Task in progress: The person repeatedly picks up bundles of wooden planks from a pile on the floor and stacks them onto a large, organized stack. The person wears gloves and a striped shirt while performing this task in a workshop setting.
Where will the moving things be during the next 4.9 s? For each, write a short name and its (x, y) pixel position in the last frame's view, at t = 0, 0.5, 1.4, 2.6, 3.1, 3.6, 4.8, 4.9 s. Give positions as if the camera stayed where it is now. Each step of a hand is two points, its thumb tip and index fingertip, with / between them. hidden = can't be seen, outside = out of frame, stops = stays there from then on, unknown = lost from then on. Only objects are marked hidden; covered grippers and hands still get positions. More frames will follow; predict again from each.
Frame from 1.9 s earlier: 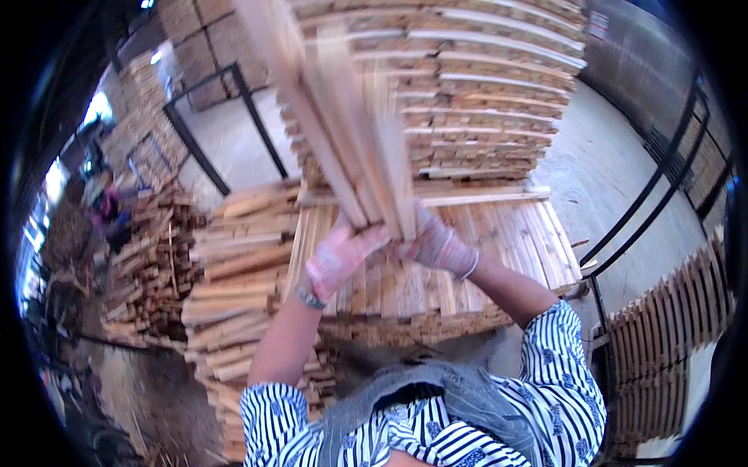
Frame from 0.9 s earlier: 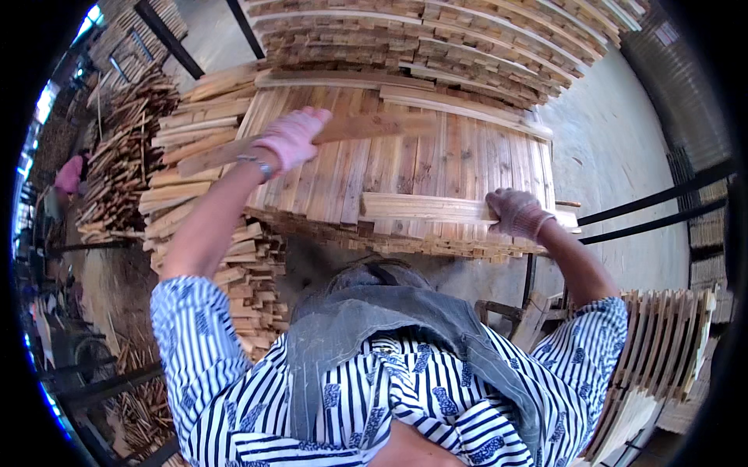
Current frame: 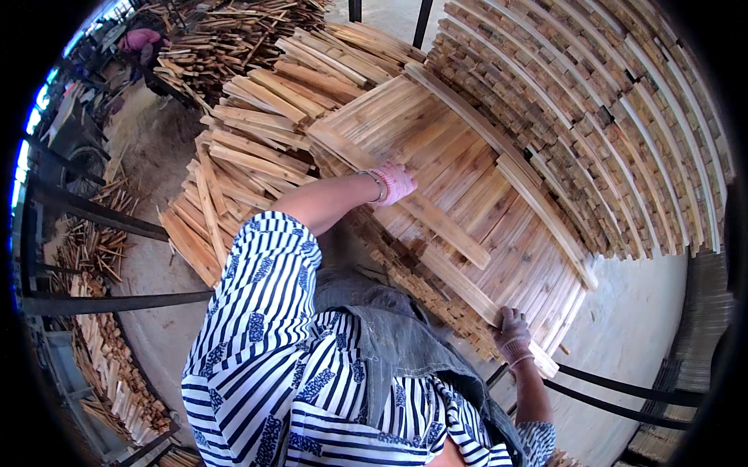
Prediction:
pale wooden strips: (485, 306) (490, 310) (502, 316) (494, 328) stops
brown wooden strip: (397, 193) (400, 197) (395, 191) (361, 174) stops
bundle of wooden planks: hidden hidden hidden (196, 211) (192, 208) (187, 202) (206, 227) (209, 228)
left hand: (388, 194)/(405, 185) (380, 181)/(397, 180) (367, 180)/(389, 168) (222, 261)/(220, 264) (206, 227)/(205, 248) (182, 231)/(194, 241) (229, 266)/(241, 274) (230, 266)/(243, 273)
right hand: (493, 330)/(503, 311) (497, 323)/(504, 312) (491, 311)/(494, 304) (300, 288)/(307, 295) (264, 206)/(271, 226) (202, 257)/(221, 249) (223, 244)/(245, 233) (226, 243)/(248, 233)

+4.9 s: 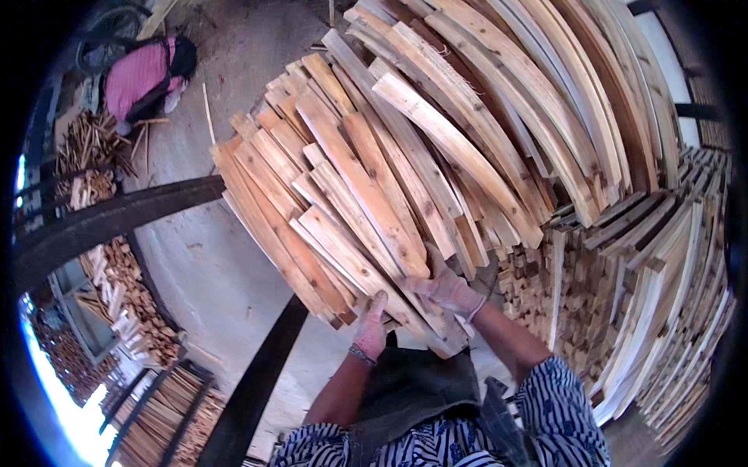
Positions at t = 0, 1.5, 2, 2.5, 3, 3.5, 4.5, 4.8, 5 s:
bundle of wooden planks: (372, 243) outside hidden hidden hidden (673, 359) (662, 358) (669, 346) (664, 335)
left hand: (378, 290)/(384, 288) (415, 395)/(414, 371) unknown
right hand: (401, 280)/(423, 244) outside/(452, 373) unknown

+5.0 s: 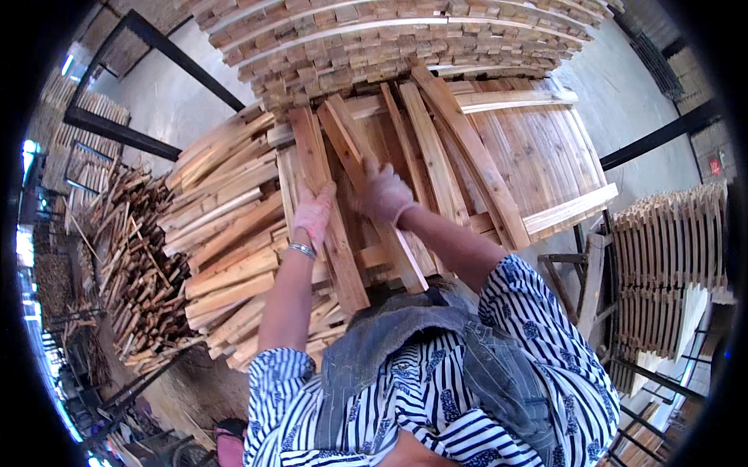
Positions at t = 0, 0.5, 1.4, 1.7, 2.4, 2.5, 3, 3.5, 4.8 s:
bundle of wooden planks: (374, 204) (360, 195) (370, 189) (359, 191) (353, 193) (355, 191) (356, 189) (353, 189) (347, 201)
left hand: (332, 184)/(303, 179) (325, 190)/(307, 177) (338, 189)/(307, 177) (337, 187)/(307, 173) (341, 192)/(314, 174) (336, 193)/(312, 174) (394, 177)/(361, 145) (391, 179)/(359, 158) (314, 206)/(297, 204)
right hand: (360, 201)/(376, 156) (345, 192)/(356, 173) (409, 171)/(432, 154) (361, 185)/(377, 174) (363, 174)/(375, 172) (385, 170)/(400, 150) (468, 171)/(479, 134) (464, 172)/(476, 142) (372, 188)/(394, 164)

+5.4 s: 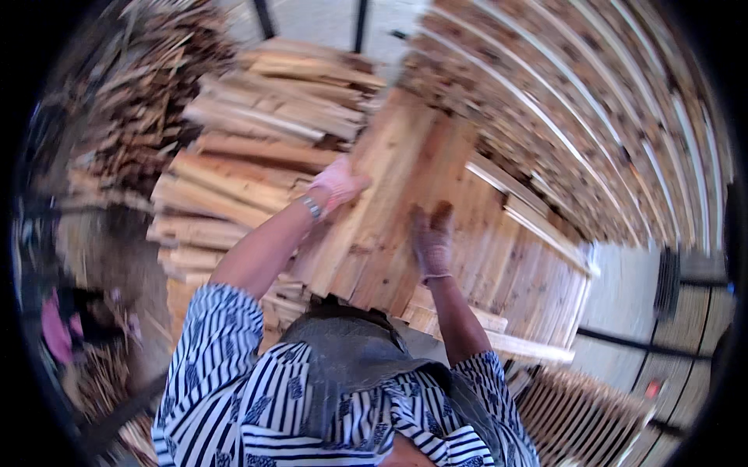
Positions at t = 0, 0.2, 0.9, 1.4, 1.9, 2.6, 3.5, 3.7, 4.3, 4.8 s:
bundle of wooden planks: (386, 204) (389, 209) (389, 184) stops
bundle of wooden planks: hidden (191, 339) (191, 339) (225, 370) (221, 367) (218, 366) (253, 381) (250, 389) (210, 373) (365, 314)
left hand: (367, 182)/(352, 173) (372, 176)/(350, 170) (283, 373)/(287, 372) (265, 387)/(273, 389) (250, 379)/(260, 373) (248, 377)/(252, 371) (274, 396)/(286, 383) (273, 405)/(284, 394) (197, 419)/(196, 390) (349, 369)/(354, 331)
right hand: (417, 212)/(440, 204) (426, 204)/(450, 200) (348, 361)/(347, 351) (285, 359)/(298, 362) (273, 355)/(291, 355) (269, 365)/(287, 360) (295, 367)/(300, 364) (293, 381)/(297, 373) (240, 415)/(221, 380) (401, 377)/(400, 327)

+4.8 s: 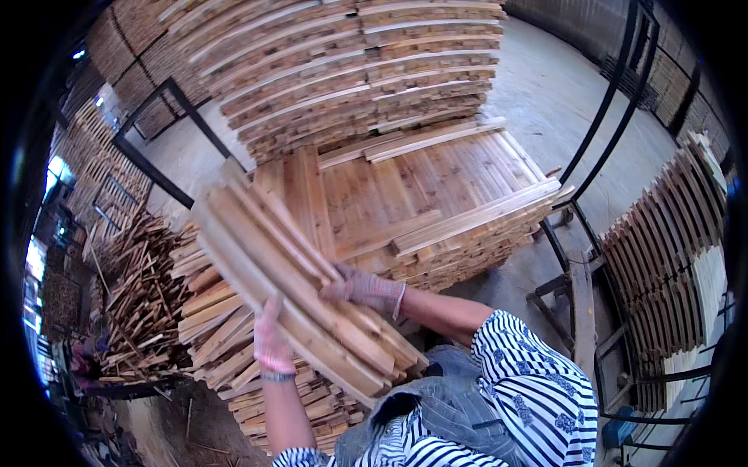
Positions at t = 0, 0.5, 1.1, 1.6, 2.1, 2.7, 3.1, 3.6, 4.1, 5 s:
bundle of wooden planks: (298, 286) (445, 175) (435, 174) (419, 189) (410, 188) (412, 191) (410, 192) (434, 185) (434, 161) (425, 182)
left hand: (273, 301)/(280, 289) (426, 163)/(429, 166) (369, 177)/(337, 192) (346, 193)/(337, 197) (353, 199)/(332, 192) (331, 199)/(315, 183) (316, 210)/(311, 194) (309, 211)/(307, 194) (332, 198)/(324, 186) (395, 189)/(389, 194)
right hand: (320, 293)/(319, 274) (451, 170)/(458, 167) (445, 173)/(449, 146) (375, 196)/(380, 192) (378, 203)/(377, 202) (374, 203)/(383, 197) (334, 218)/(352, 207) (345, 210)/(360, 206) (428, 182)/(444, 164) (456, 184)/(468, 168)

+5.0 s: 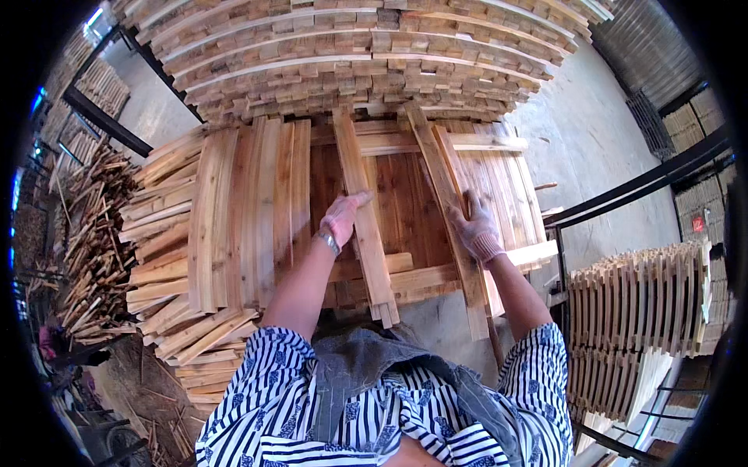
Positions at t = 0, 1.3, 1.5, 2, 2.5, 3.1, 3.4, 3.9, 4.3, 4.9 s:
bundle of wooden planks: (415, 216) (398, 216) (397, 212) (423, 213) (404, 207) (425, 225) (423, 217) (359, 215) (398, 217) (351, 213)
left hand: (374, 197)/(365, 192) (315, 217)/(297, 195) (307, 215)/(295, 192) (301, 212)/(294, 192) (306, 213)/(297, 194) (305, 213)/(298, 193) (306, 214)/(298, 193) (306, 215)/(298, 194) (305, 216)/(298, 194) (320, 224)/(311, 204)
right hand: (451, 210)/(472, 190) (343, 205)/(362, 179) (322, 207)/(336, 176) (414, 188)/(425, 169) (379, 200)/(390, 175) (424, 233)/(443, 217) (415, 217)/(443, 190) (348, 187)/(366, 187) (453, 220)/(476, 189) (379, 210)/(384, 197)

